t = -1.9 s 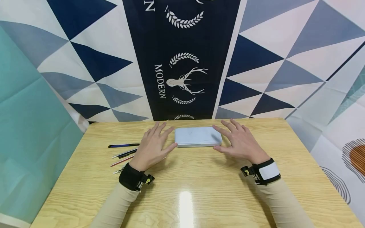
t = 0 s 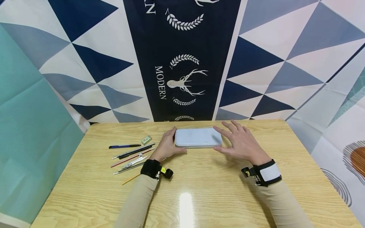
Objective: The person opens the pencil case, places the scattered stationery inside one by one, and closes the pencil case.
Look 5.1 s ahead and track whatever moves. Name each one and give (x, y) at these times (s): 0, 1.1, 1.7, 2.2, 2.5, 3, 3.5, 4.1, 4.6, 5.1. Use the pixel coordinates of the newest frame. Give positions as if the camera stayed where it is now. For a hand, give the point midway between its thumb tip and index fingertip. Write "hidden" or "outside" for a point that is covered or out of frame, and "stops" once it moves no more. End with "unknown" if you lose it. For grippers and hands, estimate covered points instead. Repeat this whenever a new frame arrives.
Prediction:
right hand: (221, 137) (218, 133) (210, 131) (201, 134) (202, 136) (202, 137) (200, 138) stops

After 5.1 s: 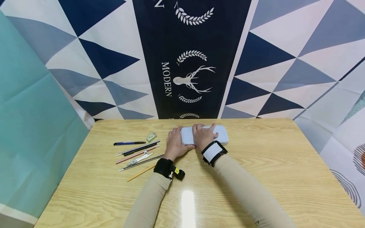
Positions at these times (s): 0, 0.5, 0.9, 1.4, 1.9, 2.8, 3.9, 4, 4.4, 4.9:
right hand: (202, 135) (203, 135) (203, 135) (203, 135) (202, 135) (205, 135) (208, 128) (208, 126) (209, 117) (209, 113)

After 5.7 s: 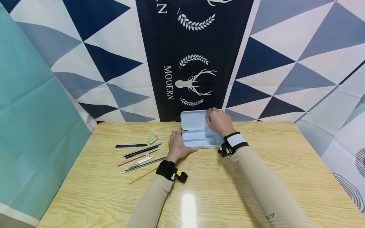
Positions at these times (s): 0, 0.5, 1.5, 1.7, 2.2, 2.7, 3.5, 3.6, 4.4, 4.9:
right hand: (213, 114) (212, 116) (218, 115) (226, 116) (235, 115) (232, 125) (231, 133) stops

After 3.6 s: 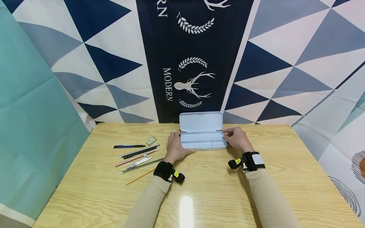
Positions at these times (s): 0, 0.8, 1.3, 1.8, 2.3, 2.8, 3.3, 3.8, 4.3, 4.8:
left hand: (194, 141) (194, 141) (194, 141) (194, 141) (194, 141) (194, 134) (195, 132) (190, 136) (179, 135) (169, 133)

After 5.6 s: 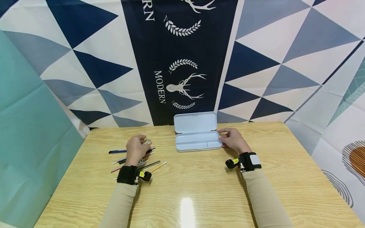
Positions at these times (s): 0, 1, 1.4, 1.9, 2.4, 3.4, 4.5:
small pale green eraser: (147, 142) (146, 144) (146, 144) (147, 143) (148, 139) (152, 136) (165, 130)
left hand: (154, 140) (151, 144) (152, 143) (153, 143) (156, 140) (158, 136) (170, 131)

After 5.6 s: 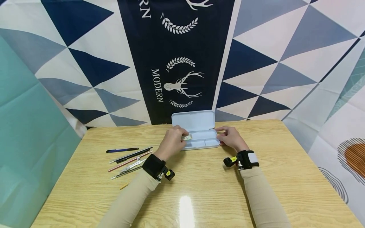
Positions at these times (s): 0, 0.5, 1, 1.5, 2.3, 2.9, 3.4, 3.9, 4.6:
small pale green eraser: (186, 137) (193, 138) (200, 137) (205, 137) (210, 138) (211, 140) (211, 141) stops
left hand: (192, 138) (198, 138) (205, 137) (210, 137) (215, 138) (215, 140) stops

